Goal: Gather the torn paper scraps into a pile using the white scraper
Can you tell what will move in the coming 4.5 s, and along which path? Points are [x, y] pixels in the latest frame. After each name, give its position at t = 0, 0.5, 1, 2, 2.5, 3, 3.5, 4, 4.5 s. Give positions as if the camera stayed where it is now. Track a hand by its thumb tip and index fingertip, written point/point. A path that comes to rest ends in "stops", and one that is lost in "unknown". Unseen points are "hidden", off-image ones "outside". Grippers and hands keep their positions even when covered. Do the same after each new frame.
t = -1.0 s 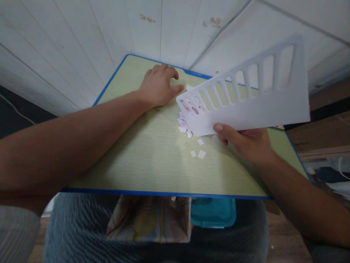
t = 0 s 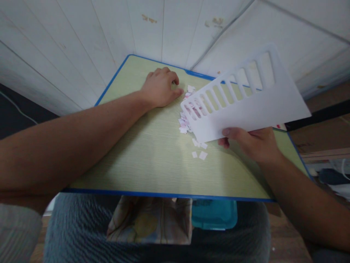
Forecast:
white slotted plastic scraper: [243, 102] [238, 103] [253, 94] [243, 103] [242, 105] [229, 114] [240, 112] [209, 123] [207, 140]
right hand: [215, 131]/[225, 142] [210, 133]/[218, 142] [223, 125]/[231, 134] [215, 131]/[226, 141] [224, 131]/[234, 136] [219, 144]/[224, 148] [227, 139]/[227, 125] [214, 141]/[215, 136] [218, 156]/[220, 154]

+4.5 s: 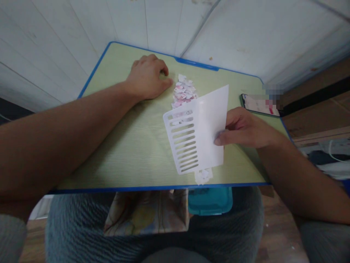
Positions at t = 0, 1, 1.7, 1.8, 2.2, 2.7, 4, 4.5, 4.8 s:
white slotted plastic scraper: [199, 131] [200, 134] [229, 96] [237, 85] [235, 76] [225, 83] [237, 78] [228, 85] [229, 86]
pile of torn paper scraps: [184, 96] [184, 96] [184, 96] [184, 96] [177, 105] [175, 106] [178, 106] stops
right hand: [210, 146]/[213, 144] [215, 147]/[217, 147] [220, 125]/[221, 114] [217, 114]/[222, 108] [208, 106]/[208, 119] [204, 114]/[202, 131] [207, 110]/[217, 129] [203, 116]/[213, 133] [204, 117]/[214, 132]

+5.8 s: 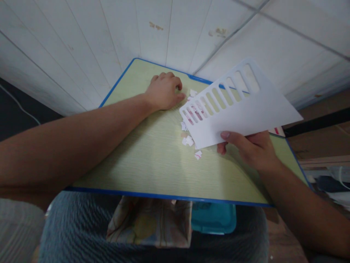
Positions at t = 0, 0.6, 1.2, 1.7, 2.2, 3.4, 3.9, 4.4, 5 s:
white slotted plastic scraper: [238, 108] [237, 111] [232, 115] [233, 113] [233, 113] [259, 100] [237, 110] [239, 103] [239, 103]
right hand: [215, 133]/[223, 149] [215, 137]/[224, 152] [214, 143]/[224, 152] [212, 139]/[218, 152] [216, 136]/[224, 146] [233, 123]/[241, 129] [216, 136]/[225, 144] [214, 125]/[219, 140] [213, 125]/[218, 138]

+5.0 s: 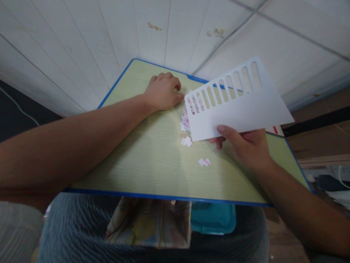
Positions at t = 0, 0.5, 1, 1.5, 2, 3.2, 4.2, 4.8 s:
white slotted plastic scraper: [237, 104] [226, 110] [222, 111] [224, 111] [238, 110] [243, 110] [215, 123] [193, 132]
pile of torn paper scraps: [188, 118] [192, 110] [192, 109] [191, 111] [192, 115] stops
right hand: [212, 125]/[217, 138] [204, 137]/[207, 148] [202, 141]/[201, 154] [203, 139]/[211, 157] [222, 133]/[231, 140] [230, 133]/[238, 131] [205, 145]/[206, 141] [195, 146]/[203, 150]

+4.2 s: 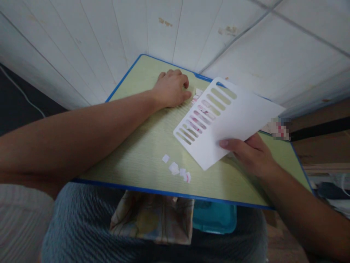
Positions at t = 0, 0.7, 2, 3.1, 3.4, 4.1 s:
white slotted plastic scraper: [222, 122] [199, 131] [246, 103] [253, 112] [269, 103] [259, 108]
right hand: [211, 143]/[211, 140] [201, 144]/[208, 149] [230, 134]/[242, 142] [232, 132]/[243, 138] [237, 125]/[245, 132] [233, 129]/[242, 138]

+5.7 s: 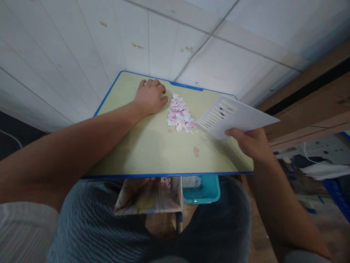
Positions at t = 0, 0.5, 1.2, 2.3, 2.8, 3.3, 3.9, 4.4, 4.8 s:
white slotted plastic scraper: [234, 118] [206, 142] [165, 166] [211, 155] [238, 141] [226, 145] [223, 151] stops
left hand: [167, 97]/[166, 94] [149, 109]/[144, 101] [147, 112]/[143, 106] [142, 116]/[143, 112] [152, 163]/[154, 161] [147, 207]/[148, 210] [153, 228]/[152, 230] [139, 228]/[144, 218] [141, 215]/[145, 207]
right hand: [226, 128]/[230, 124] [212, 150]/[206, 143] [181, 175]/[171, 163] [206, 155]/[200, 151] [227, 150]/[230, 157] [221, 152]/[230, 167] [171, 189]/[166, 190] [171, 186]/[172, 192] [176, 196]/[173, 199]

